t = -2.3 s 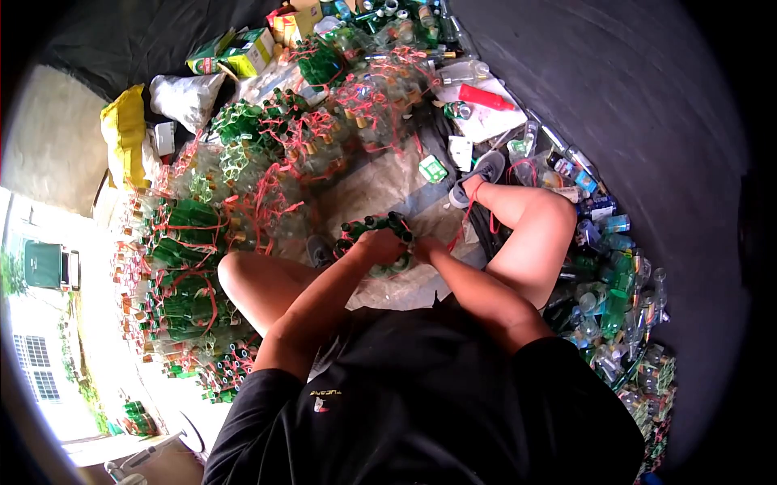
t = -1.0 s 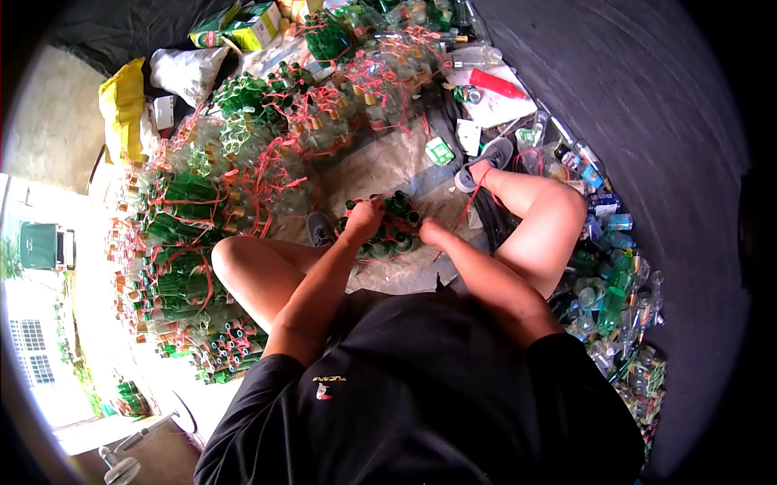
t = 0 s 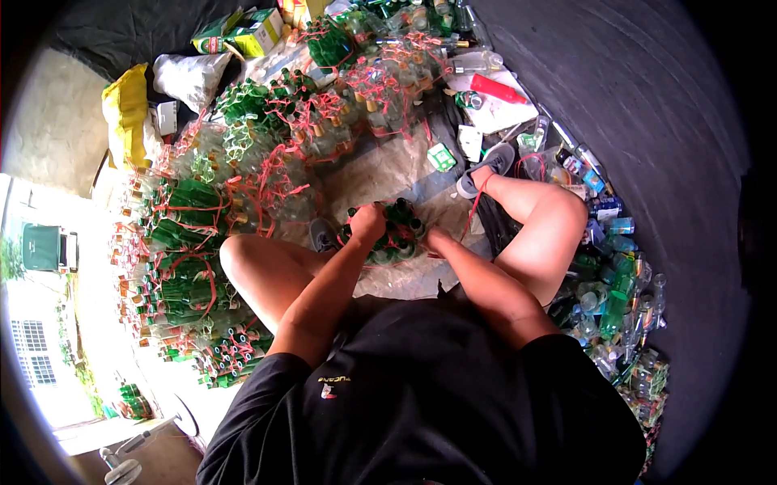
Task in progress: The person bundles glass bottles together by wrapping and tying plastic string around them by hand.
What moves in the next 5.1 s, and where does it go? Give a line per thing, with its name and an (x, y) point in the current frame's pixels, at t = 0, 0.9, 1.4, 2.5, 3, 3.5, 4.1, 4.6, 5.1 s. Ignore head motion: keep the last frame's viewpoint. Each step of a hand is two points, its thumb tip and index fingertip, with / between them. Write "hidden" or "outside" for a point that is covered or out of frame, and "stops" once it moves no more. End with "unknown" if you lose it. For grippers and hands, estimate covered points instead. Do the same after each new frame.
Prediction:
bundle of green glass bottles: (391, 233) (372, 229) (371, 229) (384, 227) (374, 226) (368, 219) (370, 217) (368, 217) (375, 217)
red plastic string: (466, 227) (473, 215) (447, 200) (416, 220) (454, 225) (460, 220) (457, 217) (463, 214) (420, 230)
left hand: (384, 217)/(384, 215) (407, 233)/(402, 233) (405, 243)/(404, 240) (363, 233)/(360, 233) (351, 209)/(349, 201) (404, 244)/(398, 244) (397, 248)/(396, 249) (391, 239)/(389, 240) (386, 240)/(385, 238)
right hand: (419, 242)/(425, 237) (434, 244)/(433, 244) (408, 221)/(414, 220) (414, 223)/(418, 226) (402, 244)/(402, 242) (417, 243)/(417, 242) (414, 237)/(410, 236) (421, 232)/(423, 233) (420, 236)/(422, 233)

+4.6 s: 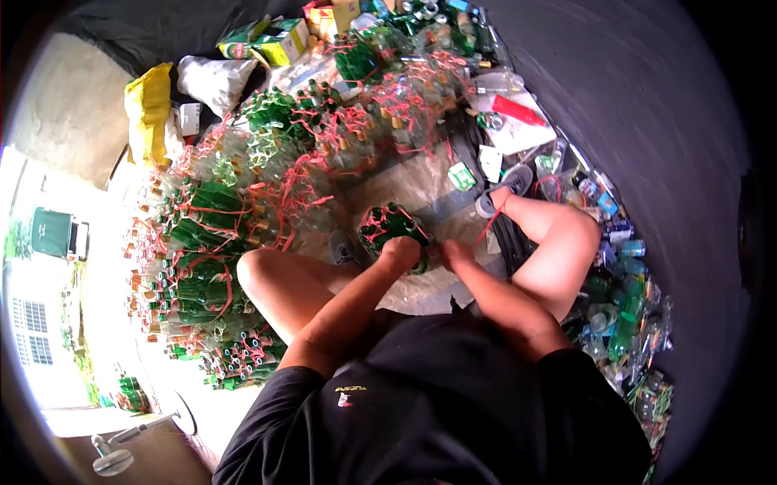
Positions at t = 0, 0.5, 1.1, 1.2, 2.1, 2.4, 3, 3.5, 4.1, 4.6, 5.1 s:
red plastic string: (482, 233) (440, 247) (418, 250) (418, 250) (419, 248) (423, 247) (482, 240) (485, 238) (431, 247) (462, 213) (422, 232)
left hand: (412, 254)/(410, 255) (407, 255)/(406, 253) (401, 247)/(398, 246) (401, 243)/(398, 242) (395, 237)/(395, 237) (398, 237)/(393, 235) (395, 235)/(390, 235) (427, 254)/(419, 249) (416, 258)/(415, 252) (416, 256)/(413, 257) (380, 241)/(366, 245)
right hand: (441, 248)/(442, 250) (440, 252)/(441, 250) (426, 254)/(430, 254) (428, 253)/(430, 254) (433, 254)/(431, 252) (436, 254)/(437, 255) (428, 265)/(432, 262) (439, 257)/(441, 257) (440, 245)/(442, 247) (416, 234)/(419, 231) (423, 230)/(422, 235)

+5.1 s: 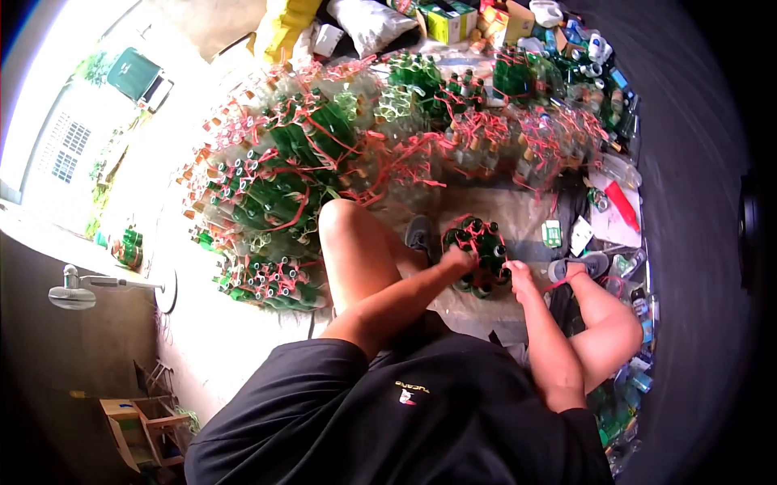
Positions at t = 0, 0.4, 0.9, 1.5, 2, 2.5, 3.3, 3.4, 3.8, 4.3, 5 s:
bundle of green glass bottles: (478, 252) (486, 246) (494, 248) (488, 244) (493, 242) stops
red plastic string: (505, 263) (506, 269) (503, 265) (535, 300) (536, 292) (540, 296) (491, 263) (490, 263) (493, 260) (539, 292) (544, 296)
left hand: (469, 251)/(454, 247) (479, 235)/(471, 231) (492, 241)/(488, 236) (493, 274)/(492, 273) (492, 270)/(488, 270) (488, 260)/(484, 258) (484, 250)/(480, 251) (478, 246)/(476, 244) (482, 238)/(477, 237) (484, 236)/(479, 237) (493, 276)/(492, 266)
right hand: (507, 262)/(503, 266) (502, 274)/(496, 272) (497, 274)/(495, 271) (498, 278)/(501, 282) (497, 272)/(500, 276) (503, 277)/(502, 280) (502, 271)/(499, 263) (501, 271)/(497, 264) (504, 270)/(502, 266) (505, 276)/(504, 278) (515, 285)/(511, 284)

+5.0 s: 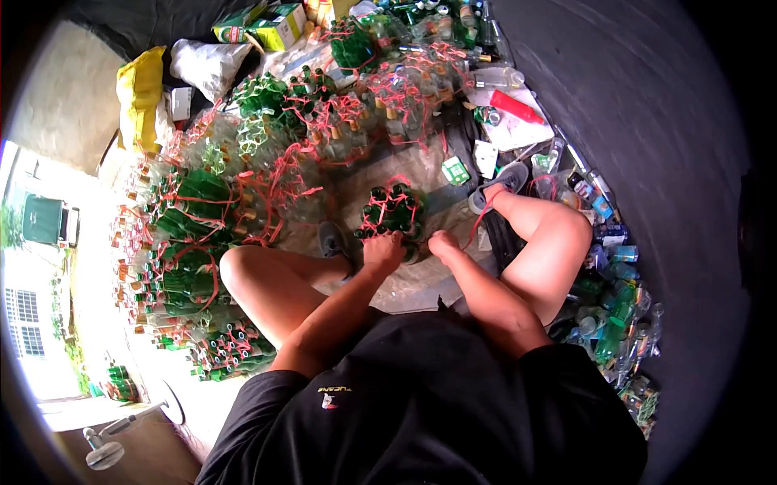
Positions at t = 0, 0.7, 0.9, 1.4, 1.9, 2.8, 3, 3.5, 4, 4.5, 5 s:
bundle of green glass bottles: (392, 218) (380, 221) (380, 218) (387, 221) (400, 217) (402, 213) (402, 213) (399, 213) (405, 211) (414, 205) (413, 210)
red plastic string: (470, 236) (449, 209) (450, 209) (409, 212) (464, 233) (462, 228) (461, 229) (465, 231) (464, 244) (462, 245) (416, 221)
left hand: (403, 247)/(398, 238) (400, 246)/(395, 239) (398, 242)/(395, 240) (383, 242)/(382, 243) (371, 218)/(365, 216) (389, 225)/(389, 223) (389, 223)/(389, 226) (417, 235)/(417, 228) (419, 231)/(417, 231) (415, 222)/(410, 222) (411, 216)/(405, 211)
right hand: (433, 242)/(431, 242) (391, 212)/(394, 214) (399, 205)/(404, 205) (410, 214)/(411, 216) (410, 240)/(408, 240) (420, 232)/(421, 234) stops

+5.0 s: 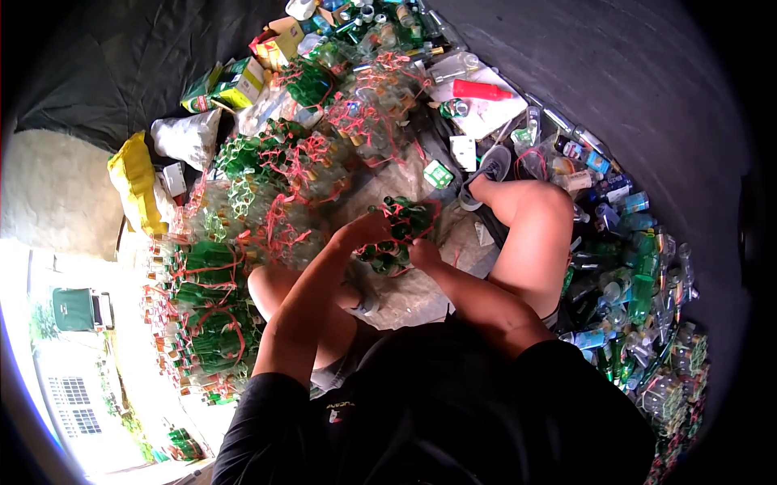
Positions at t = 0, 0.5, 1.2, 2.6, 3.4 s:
red plastic string: (401, 240) (399, 234) (399, 233) (430, 285) (443, 287)
left hand: (390, 238)/(385, 234) (391, 214)/(390, 212) (388, 209)/(387, 209) (402, 250)/(397, 246) (396, 251)/(400, 238)
right hand: (407, 247)/(413, 248) (406, 242)/(410, 247) (406, 244)/(408, 248) (412, 248)/(413, 251) (427, 256)/(426, 263)

